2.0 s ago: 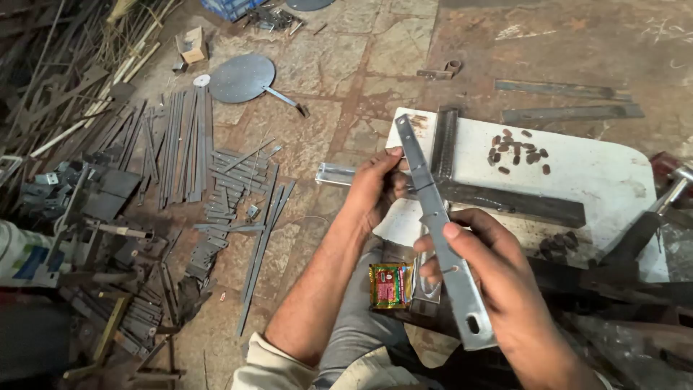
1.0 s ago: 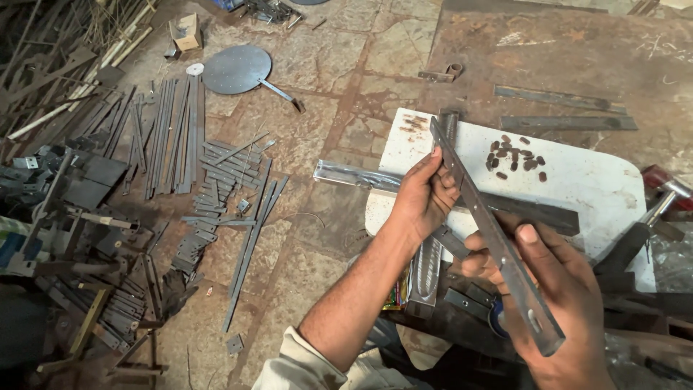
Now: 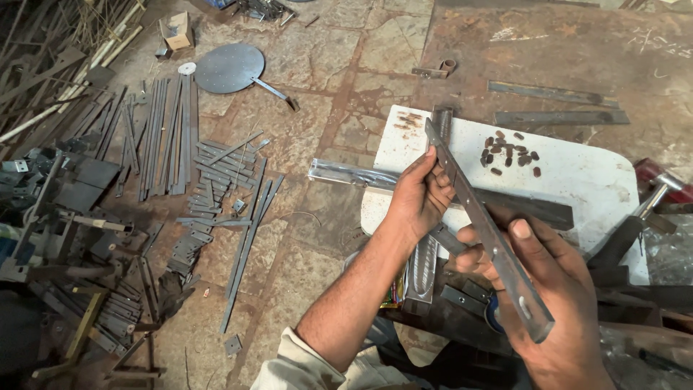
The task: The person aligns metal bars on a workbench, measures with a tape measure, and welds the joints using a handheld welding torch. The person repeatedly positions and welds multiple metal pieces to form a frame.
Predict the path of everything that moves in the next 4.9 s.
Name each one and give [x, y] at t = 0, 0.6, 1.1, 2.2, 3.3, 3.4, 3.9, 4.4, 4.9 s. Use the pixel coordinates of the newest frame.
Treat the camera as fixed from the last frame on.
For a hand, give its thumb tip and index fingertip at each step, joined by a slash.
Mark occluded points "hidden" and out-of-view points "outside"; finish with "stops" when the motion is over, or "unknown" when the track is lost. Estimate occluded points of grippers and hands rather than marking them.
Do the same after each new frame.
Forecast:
long flat metal strip with holes: [480, 221] [402, 215] [368, 261] [267, 239] [250, 259] [246, 262] [256, 260] [407, 196] [424, 193]
left hand: [430, 148]/[441, 158] [328, 168]/[335, 172] [262, 206]/[271, 210] [170, 225]/[196, 232] [125, 241]/[158, 239] [123, 245]/[154, 245] [131, 240]/[160, 236] [313, 169]/[331, 174] [356, 170]/[354, 172]
right hand: [525, 222]/[487, 218] [529, 294]/[496, 286] [489, 309]/[472, 318] [506, 200]/[548, 185] [380, 218]/[387, 189] [371, 222]/[377, 186] [399, 215]/[424, 187] [458, 224]/[464, 202] [478, 211]/[483, 197]

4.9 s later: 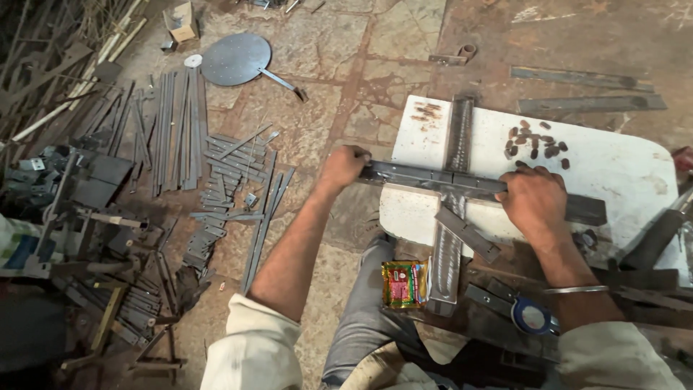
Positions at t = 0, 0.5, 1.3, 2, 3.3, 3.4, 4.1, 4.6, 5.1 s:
long flat metal strip with holes: [439, 179] [433, 181] [434, 177] [446, 178] [450, 177] [453, 173] [460, 170] [456, 170] [454, 170]
left hand: [366, 156]/[364, 157] [367, 168]/[367, 163] [366, 167]/[365, 162] [404, 179]/[404, 170] [405, 178]/[402, 167] [405, 175]/[403, 165] [411, 170]/[409, 158] stops
right hand: [497, 197]/[502, 182] [493, 201]/[498, 185] [491, 194]/[494, 180] [490, 192]/[491, 181] [489, 187]/[495, 172] [477, 191]/[478, 176] [435, 210]/[441, 183] [429, 214]/[436, 186] [430, 212]/[434, 188]

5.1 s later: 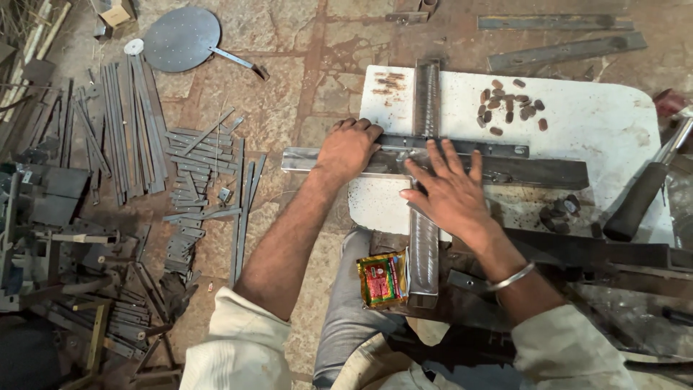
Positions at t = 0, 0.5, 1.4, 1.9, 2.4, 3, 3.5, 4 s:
left hand: [377, 147]/[377, 133] [373, 150]/[377, 130] [385, 203]/[389, 193] stops
right hand: [403, 194]/[407, 166] [415, 195]/[423, 164] [431, 185]/[414, 165] [452, 182]/[419, 168] [459, 189]/[418, 170] [453, 184]/[417, 164] [455, 188]/[417, 169] [455, 191]/[417, 169]

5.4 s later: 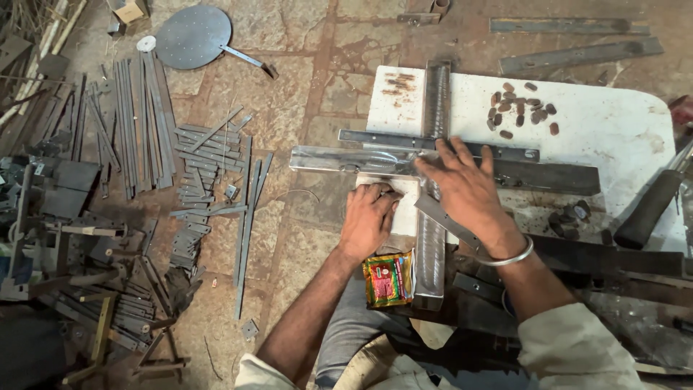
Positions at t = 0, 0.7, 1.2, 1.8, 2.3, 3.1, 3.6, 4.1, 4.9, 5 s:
long flat metal strip with holes: [435, 144] [435, 144] [444, 152] [438, 160] [447, 163] [440, 161] stops
left hand: [393, 207]/[399, 197] [398, 202]/[400, 191] [411, 157]/[412, 142] [405, 164]/[405, 153] [399, 166]/[406, 154] [400, 179]/[409, 155] [398, 173]/[398, 156] [406, 168]/[401, 150] stops
right hand: [449, 184]/[418, 162] [465, 203]/[439, 179] [503, 220]/[510, 203] [492, 213]/[496, 197] [484, 172]/[487, 159] [485, 175]/[484, 159] [482, 176]/[484, 162] stops

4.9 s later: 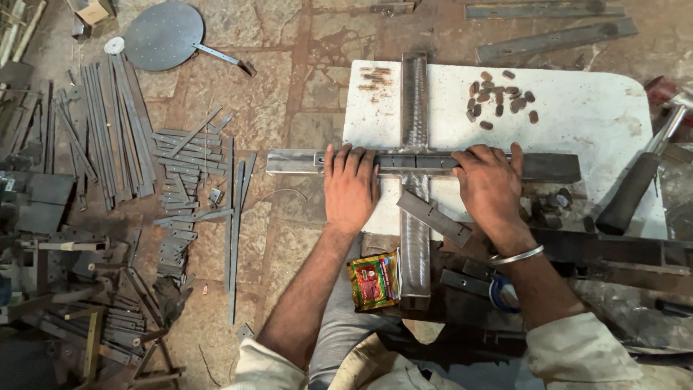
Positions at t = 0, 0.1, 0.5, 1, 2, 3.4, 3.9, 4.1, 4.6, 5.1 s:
long flat metal strip with holes: [415, 161] [415, 162] [415, 159] [420, 160] [414, 164] [407, 147] stops
blue tape measure: [505, 292] [505, 292] [505, 292] [511, 290] [524, 189] [511, 143] [512, 143] [513, 140] [515, 139] [508, 145]
left hand: [376, 169]/[370, 150] [376, 170]/[372, 150] [374, 175]/[376, 148] [356, 170]/[354, 152] [363, 151]/[361, 167] [382, 155]/[379, 140] [384, 155]/[377, 143] [385, 154]/[379, 139] stops
right hand: [455, 173]/[456, 156] [454, 173]/[455, 156] [467, 191]/[474, 163] [494, 306]/[514, 275] [498, 190]/[503, 190] [495, 141]/[503, 141] [494, 142]/[501, 140] [497, 139]/[503, 137] [499, 137]/[507, 137] [491, 144]/[497, 141]

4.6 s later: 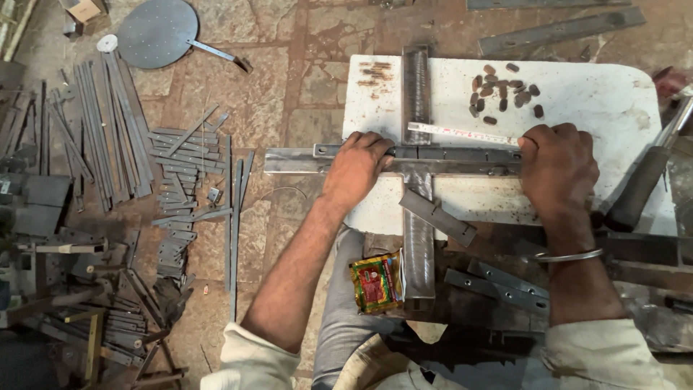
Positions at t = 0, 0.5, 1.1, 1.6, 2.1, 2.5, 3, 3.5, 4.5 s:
blue tape measure: [537, 145] [529, 151] [528, 151] [520, 151] [519, 153] [518, 152] [517, 151] [517, 151] [521, 187]
right hand: [519, 143]/[527, 142] [510, 150]/[516, 146] [511, 147]/[522, 149] [505, 149]/[512, 147] [501, 151]/[510, 149] [500, 150]/[510, 148] [499, 148]/[509, 144] [498, 149]/[508, 146] [500, 181]/[508, 181]

